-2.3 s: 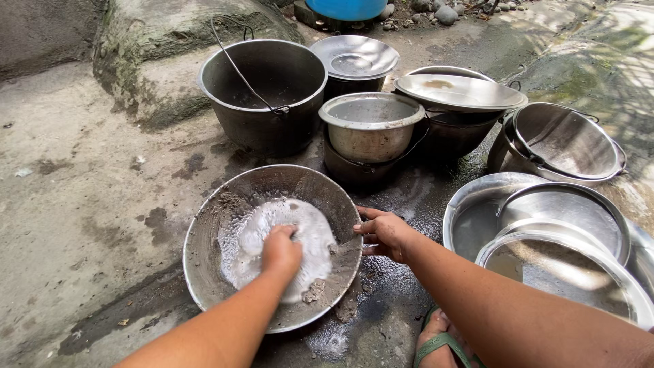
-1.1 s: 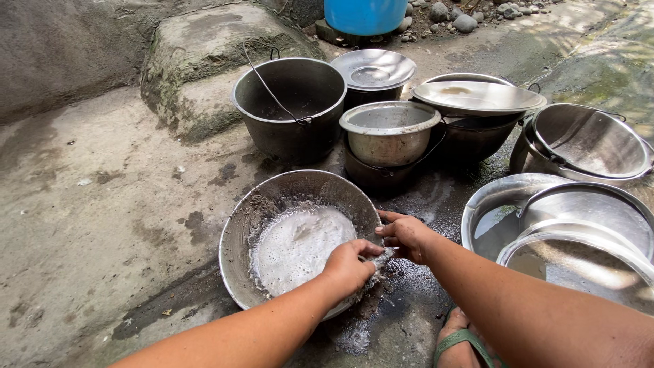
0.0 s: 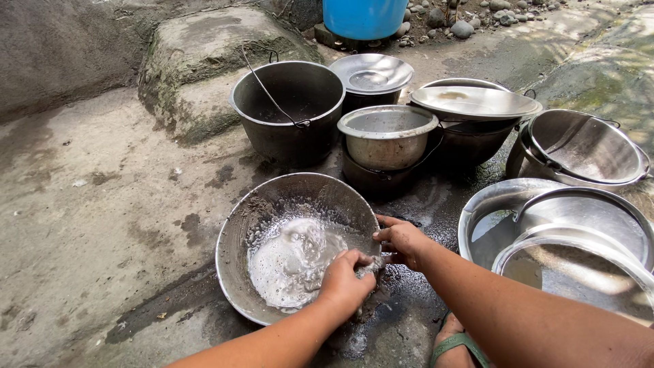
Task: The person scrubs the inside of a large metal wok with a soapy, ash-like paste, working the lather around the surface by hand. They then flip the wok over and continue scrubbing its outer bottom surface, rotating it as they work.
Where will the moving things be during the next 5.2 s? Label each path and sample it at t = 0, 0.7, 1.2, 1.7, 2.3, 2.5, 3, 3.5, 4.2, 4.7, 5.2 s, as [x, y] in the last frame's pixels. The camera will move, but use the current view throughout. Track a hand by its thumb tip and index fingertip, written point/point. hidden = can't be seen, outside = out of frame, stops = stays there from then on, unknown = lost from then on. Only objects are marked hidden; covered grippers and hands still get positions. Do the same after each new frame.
large metal wok: [298, 249] [291, 251] [282, 244] [292, 245] [295, 245] [290, 241] [292, 240] [290, 240] [286, 236] stops
small dark scouring pad: [366, 268] [267, 244] hidden hidden hidden hidden hidden hidden [310, 210] hidden hidden
left hand: [369, 276]/[367, 265] [261, 245]/[268, 239] [292, 224]/[303, 211] [273, 272]/[279, 267] [265, 248]/[277, 243] [289, 225]/[294, 217] [285, 217]/[287, 220] [303, 227]/[306, 232] [308, 216]/[315, 213] [313, 208]/[315, 214] [313, 218]/[314, 222]
right hand: [375, 236]/[371, 217] [364, 237]/[365, 209] [355, 232]/[348, 190] [365, 229]/[351, 199] [366, 230]/[354, 199] [364, 229]/[352, 200] [363, 225]/[350, 197] stops

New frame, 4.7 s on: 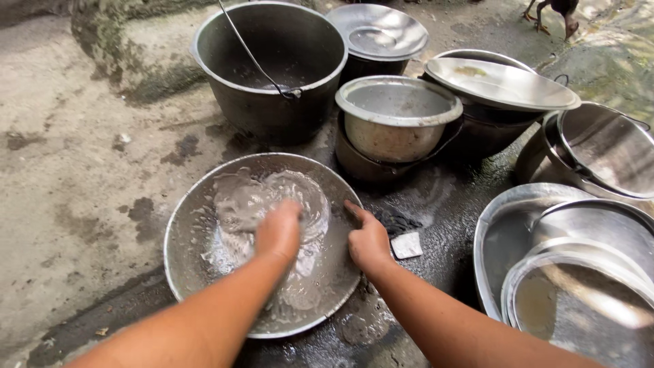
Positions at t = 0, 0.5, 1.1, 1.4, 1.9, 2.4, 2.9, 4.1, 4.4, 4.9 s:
large metal wok: [265, 245] [262, 243] [270, 245] [263, 236] [263, 237] [261, 237] [262, 232] [277, 244] stops
small dark scouring pad: hidden hidden hidden [281, 202] [297, 201] [312, 200] [308, 208] hidden hidden hidden
left hand: [302, 211]/[303, 215] [301, 222]/[302, 225] [299, 245]/[304, 242] [286, 205]/[288, 208] [263, 198]/[272, 195] [305, 204]/[306, 205] [299, 207]/[301, 203] [279, 300]/[278, 302] [343, 314]/[333, 290] [325, 337]/[330, 305]
right hand: [358, 237]/[348, 200] [357, 237]/[348, 200] [358, 243]/[353, 209] [355, 241]/[349, 207] [355, 239]/[348, 203] [355, 238]/[349, 200] [356, 239]/[360, 192] [363, 226]/[358, 176] [366, 230]/[363, 184] [369, 227]/[365, 184]

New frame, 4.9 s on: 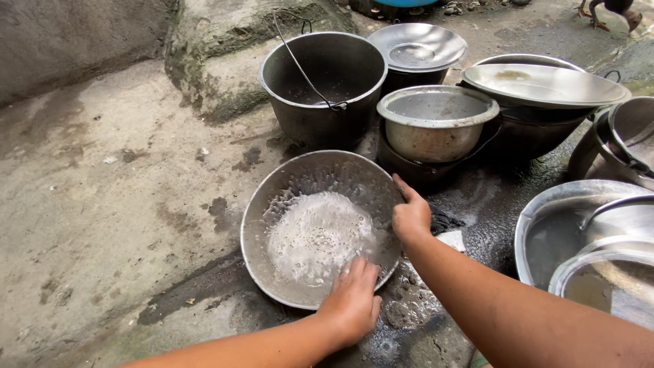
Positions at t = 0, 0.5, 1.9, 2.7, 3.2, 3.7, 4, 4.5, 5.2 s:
large metal wok: [323, 229] [319, 227] [318, 230] [315, 239] [317, 235] [314, 239] [317, 235] [309, 234] [310, 238]
left hand: [364, 306]/[368, 280] [340, 299]/[351, 281] [363, 294]/[369, 269] [358, 297]/[363, 284] [351, 302]/[359, 281] [295, 313]/[309, 300] [361, 296]/[362, 280] [356, 291]/[360, 275] [312, 303]/[323, 295]
right hand: [402, 216]/[397, 179] [385, 233]/[393, 203] [388, 232]/[390, 204] [389, 237]/[389, 204] [391, 234]/[390, 203] [388, 234]/[385, 201] [389, 233]/[388, 201] [383, 234]/[383, 199] [386, 233]/[378, 194]

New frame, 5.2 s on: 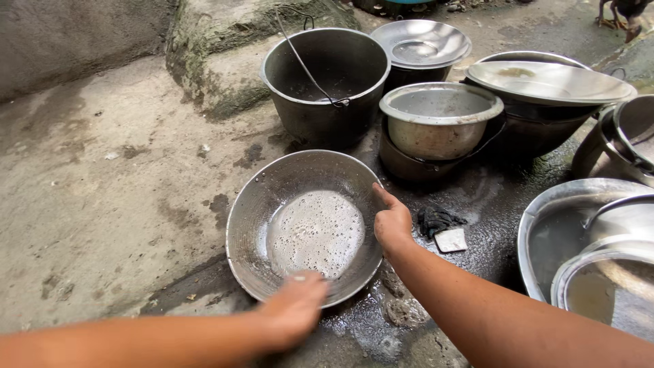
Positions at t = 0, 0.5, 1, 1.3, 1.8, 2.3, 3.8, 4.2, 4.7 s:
large metal wok: [307, 229] [307, 236] [308, 233] [313, 232] [313, 229] [304, 222] [299, 217] stops
small dark scouring pad: hidden hidden hidden hidden [280, 229] [311, 204] [315, 180] [335, 196] [361, 217]
left hand: [307, 294]/[318, 286] [260, 294]/[275, 284] [347, 290]/[348, 278] [301, 313]/[302, 290] [276, 239]/[287, 231] [314, 205]/[318, 199] [316, 172]/[317, 179] [344, 170]/[342, 171] [355, 221]/[359, 210]
right hand: [383, 226]/[375, 186] [383, 221]/[371, 187] [387, 218]/[374, 184] [387, 214]/[373, 181] [386, 217]/[375, 175] [385, 213]/[372, 182] [378, 208]/[371, 181] stops

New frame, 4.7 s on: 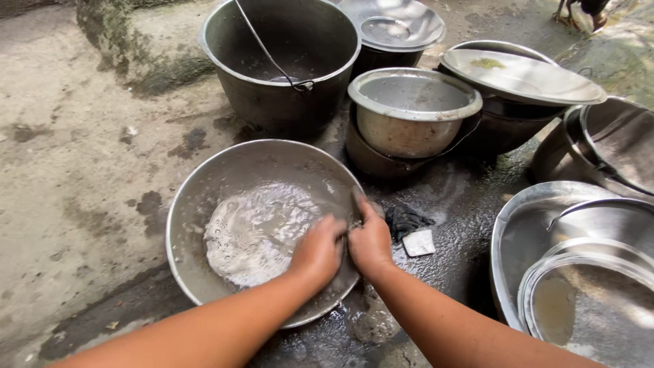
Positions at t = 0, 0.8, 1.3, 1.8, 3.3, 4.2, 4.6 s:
small dark scouring pad: [339, 235] [269, 216] [257, 204] [315, 207] [299, 238] hidden hidden
left hand: [332, 239]/[337, 227] [270, 214]/[275, 214] [247, 213]/[264, 202] [310, 211]/[316, 207] [293, 244]/[307, 227] [247, 192]/[274, 171] [315, 275]/[315, 251]

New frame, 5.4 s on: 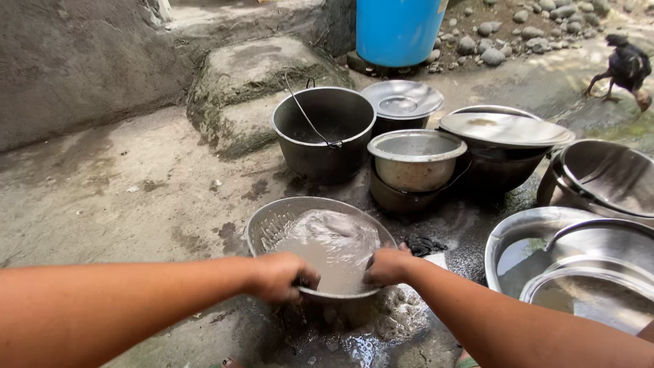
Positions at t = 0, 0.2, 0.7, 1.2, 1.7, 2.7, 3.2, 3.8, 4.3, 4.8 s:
large metal wok: [321, 247] [324, 246] [340, 249] [376, 238] [376, 234] [380, 241] [357, 252] stops
small dark scouring pad: [301, 280] [311, 242] [331, 209] [326, 295] [334, 289] [356, 270] [354, 233] [350, 188] hidden hidden
left hand: [296, 301]/[317, 289] [302, 270]/[317, 261] [329, 224]/[328, 207] [333, 297]/[326, 292] [397, 360]/[403, 340] [361, 258]/[364, 260] [367, 210]/[368, 193] [351, 196]/[355, 185] [338, 197]/[344, 190] [348, 194]/[354, 187]
right hand: [366, 281]/[371, 274] [351, 265]/[357, 271] [354, 252]/[349, 247] [398, 215]/[390, 211] [405, 212]/[398, 208] [400, 213]/[392, 211] [375, 195]/[370, 191] [390, 175]/[370, 186] [389, 167]/[370, 185] [389, 166]/[366, 187]

